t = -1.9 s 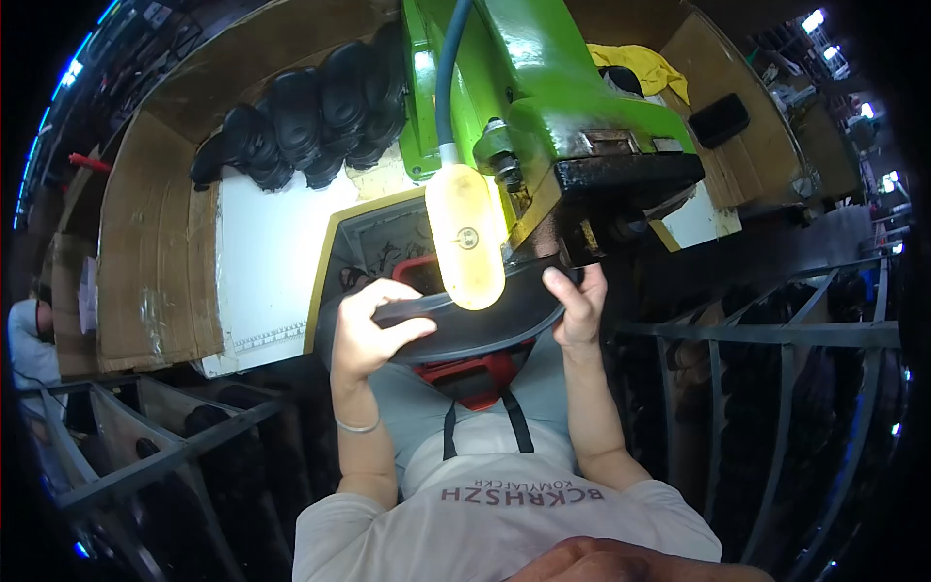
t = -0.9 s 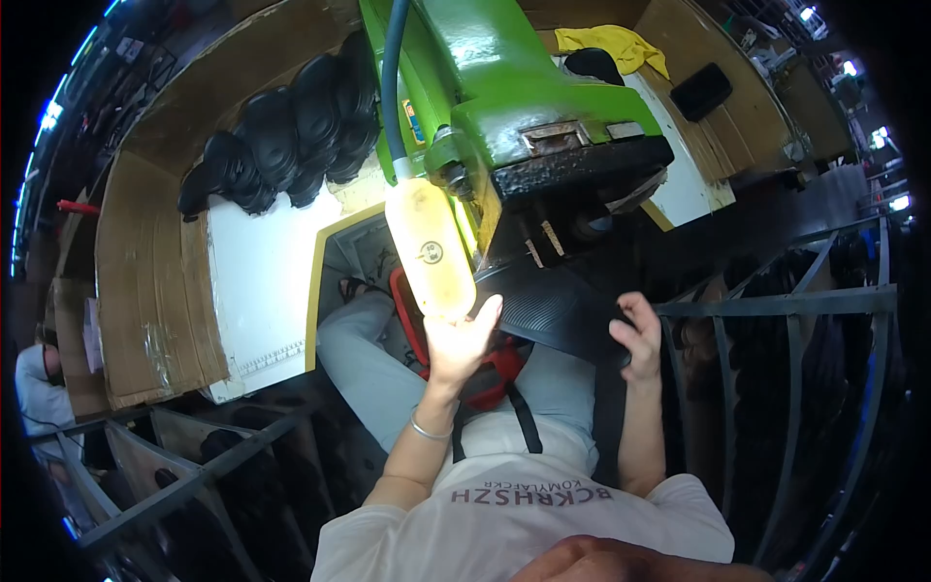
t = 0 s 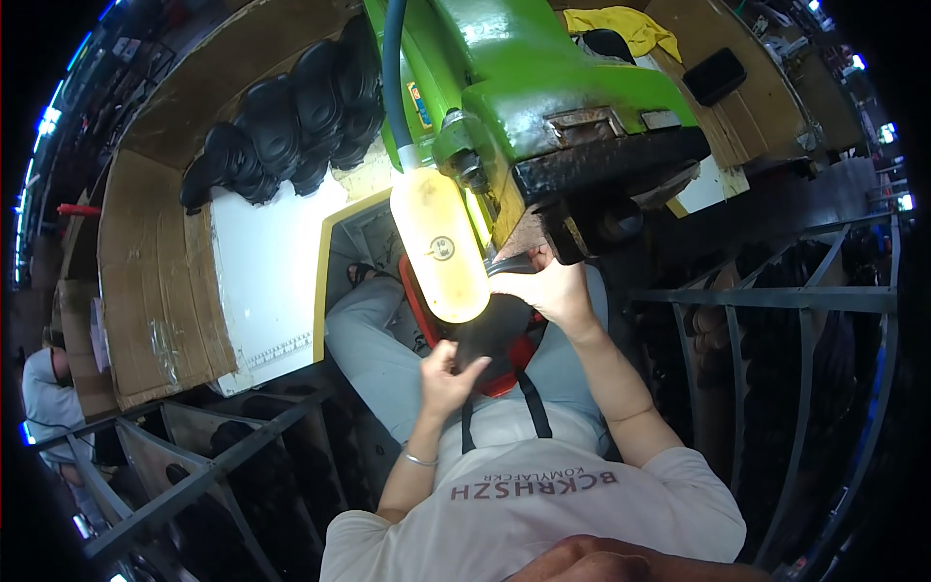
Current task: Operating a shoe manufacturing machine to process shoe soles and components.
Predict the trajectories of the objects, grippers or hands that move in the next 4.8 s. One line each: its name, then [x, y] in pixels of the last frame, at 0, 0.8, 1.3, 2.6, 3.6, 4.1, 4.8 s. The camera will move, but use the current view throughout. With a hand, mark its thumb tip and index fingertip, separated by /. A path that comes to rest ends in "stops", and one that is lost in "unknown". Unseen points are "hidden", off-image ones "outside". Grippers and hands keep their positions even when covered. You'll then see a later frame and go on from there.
black shoe sole: [492, 323] [580, 124] [605, 51] stops
black shoe sole: [272, 121] [272, 121] [262, 129] [549, 318] [588, 276] [497, 292] [529, 314]
left hand: [484, 360]/[470, 351] [287, 152]/[248, 150] [298, 162]/[267, 155] [517, 290]/[495, 276] [534, 288]/[525, 275] [441, 305]/[431, 283] [521, 282]/[513, 273]
right hand: [488, 283]/[521, 205] [604, 189]/[598, 176] [590, 123]/[576, 110] [525, 373]/[520, 351] [666, 261]/[661, 241] [594, 236]/[596, 209] [531, 323]/[545, 282]

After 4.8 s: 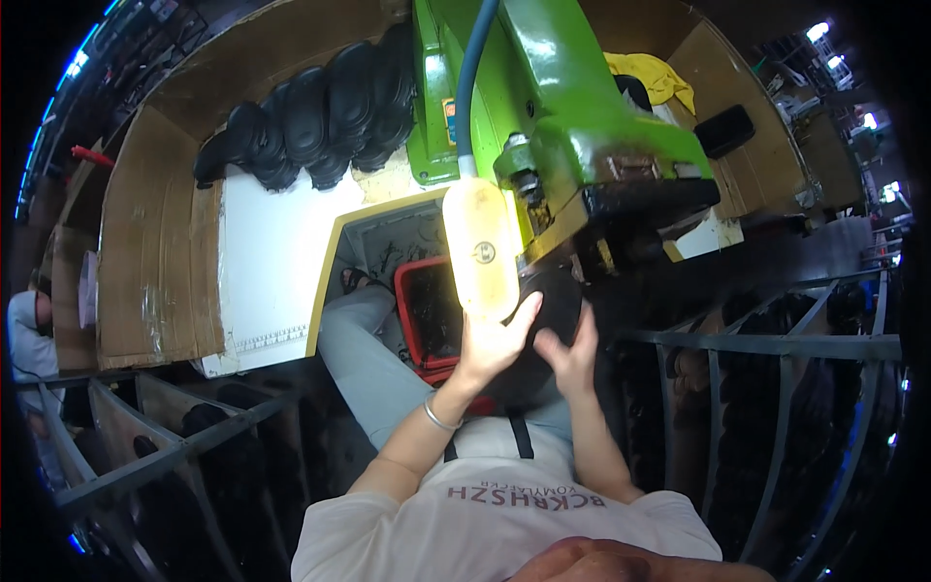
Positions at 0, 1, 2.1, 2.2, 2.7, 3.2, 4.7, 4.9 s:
black shoe sole: [535, 332] [510, 316] [649, 95] stops
black shoe sole: [217, 153] [217, 153] [217, 153] [217, 153] [227, 144] [197, 271] [547, 304] [497, 315]
left hand: [532, 300]/[525, 291] [418, 346]/[404, 343] [368, 261]/[369, 256] [328, 212]/[317, 205] [267, 120]/[245, 156] [202, 304]/[190, 304] [493, 302]/[488, 279] [436, 317]/[431, 295]
right hand: [534, 342]/[552, 304] [527, 303]/[543, 236] [617, 185]/[623, 173] [604, 215]/[609, 199] [510, 298]/[510, 283] [486, 313]/[484, 302] [634, 259]/[639, 233] [590, 277]/[599, 246]

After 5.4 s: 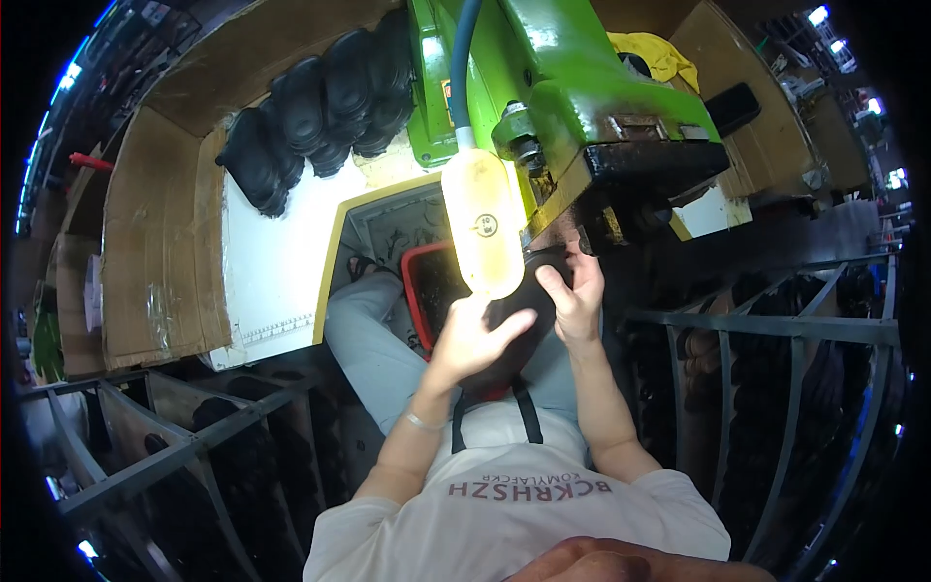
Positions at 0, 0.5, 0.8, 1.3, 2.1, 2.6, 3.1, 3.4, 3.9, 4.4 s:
black shoe sole: [515, 320] [578, 298] [543, 290] [509, 320] [596, 286] [458, 314] [577, 286] [717, 190] hidden hidden
black shoe sole: [255, 154] [255, 154] [255, 154] [255, 154] [255, 154] [255, 154] [255, 154] [255, 154] [238, 222] [525, 320]
left hand: [519, 316]/[511, 292] [519, 291]/[505, 268] [483, 301]/[472, 274] [487, 348]/[481, 315] [532, 285]/[521, 262] [397, 343]/[378, 333] [536, 337]/[526, 308] [329, 193]/[299, 188] [262, 255]/[236, 252] [505, 334]/[489, 282]
right hand: [539, 273]/[554, 241] [626, 334]/[628, 313] [614, 262]/[614, 237] [520, 275]/[538, 217] [647, 266]/[656, 251] [515, 274]/[526, 258] [588, 308]/[596, 286] [723, 210]/[721, 211] [664, 235]/[675, 231] [549, 356]/[546, 325]

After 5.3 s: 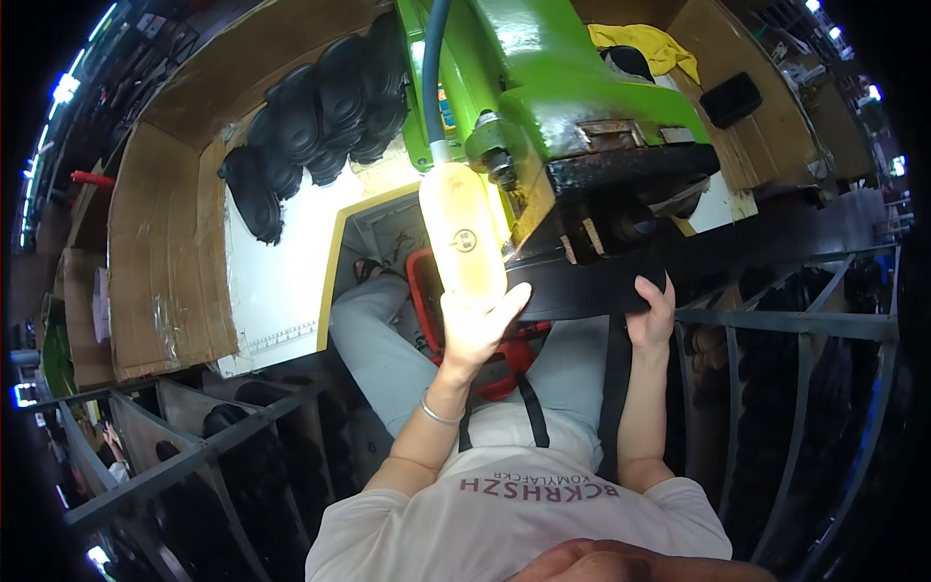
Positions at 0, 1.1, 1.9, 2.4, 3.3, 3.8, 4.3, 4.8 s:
black shoe sole: [575, 287] [560, 281] [539, 292] [487, 317] [505, 337] [557, 324] [550, 294] [465, 322]
left hand: [518, 292]/[507, 271] [510, 294]/[497, 264] [484, 307]/[475, 288] [432, 344]/[423, 334] [490, 303]/[488, 295] [516, 309]/[508, 292] [497, 291]/[487, 264] [409, 341]/[391, 336]
right hand: [638, 284]/[638, 252] [636, 252]/[647, 222] [614, 262]/[625, 234] [552, 276]/[560, 257] [526, 298]/[532, 281] [592, 371]/[589, 346] [638, 232]/[636, 216] [531, 279]/[540, 233]

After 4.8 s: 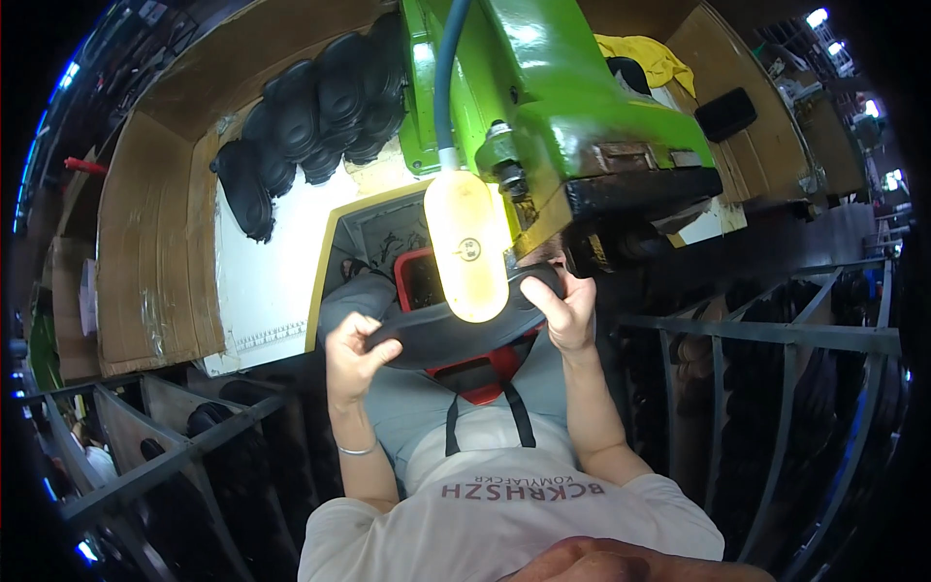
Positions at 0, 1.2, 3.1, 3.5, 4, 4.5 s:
black shoe sole: [460, 329] [708, 191] [706, 205] stops
black shoe sole: [244, 188] [228, 228] [469, 329] [520, 330] [574, 300] [468, 325]
left hand: [399, 345]/[382, 339] [231, 256]/[216, 254] [409, 344]/[401, 330] [520, 290]/[516, 282] [506, 303]/[495, 279] [397, 338]/[385, 330]
right hand: [524, 286]/[533, 242] [681, 221]/[710, 230] [551, 273]/[555, 240] [528, 322]/[546, 283] [633, 308]/[631, 289] [532, 287]/[532, 245]

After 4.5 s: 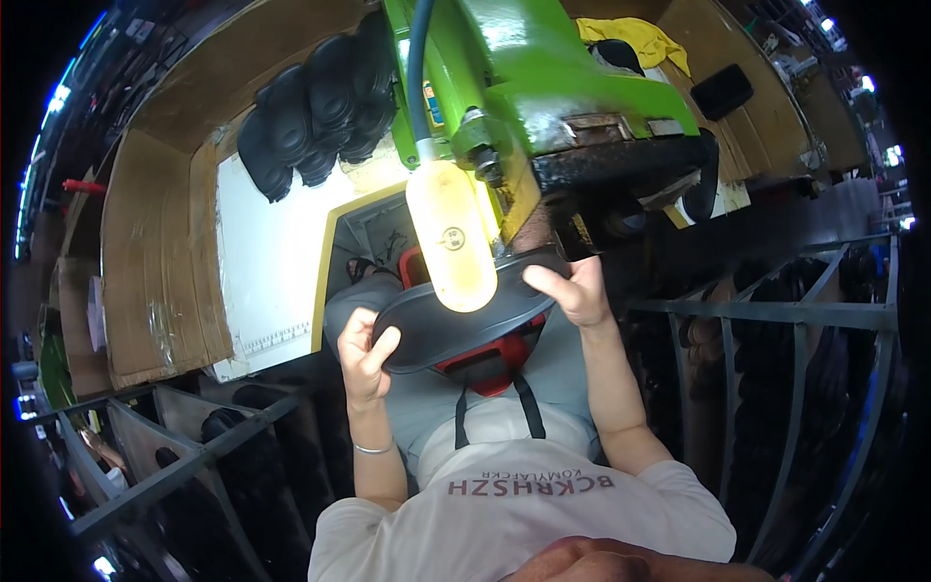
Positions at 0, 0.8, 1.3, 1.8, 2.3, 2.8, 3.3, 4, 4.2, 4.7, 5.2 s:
black shoe sole: [465, 316] [721, 136] hidden hidden hidden hidden [704, 177] [704, 177] [704, 177] hidden hidden
pile of black shoe soles: [320, 113] [320, 113] [320, 113] [313, 109] [269, 183] [259, 213] stops
black shoe sole: hidden hidden [351, 73] [382, 48] [322, 123] [379, 254] [522, 334] [573, 282] [547, 276] [508, 292] [532, 278]
left hand: [399, 333]/[387, 325] [377, 273]/[376, 265] [275, 147]/[253, 171] [291, 141]/[275, 152] [243, 243]/[236, 238] [247, 269]/[233, 243] [539, 320]/[523, 316] [525, 282]/[518, 263] [491, 278]/[483, 259] [455, 320]/[431, 304] [467, 287]/[446, 273]
right hand: [530, 275]/[529, 232] [722, 201]/[733, 201] [545, 241]/[548, 231] [370, 84]/[402, 60] [331, 173]/[338, 133] [441, 270]/[469, 233] [546, 324]/[571, 269] [645, 267]/[644, 249] [628, 221]/[627, 208] [595, 235]/[600, 208] [615, 216]/[615, 192]

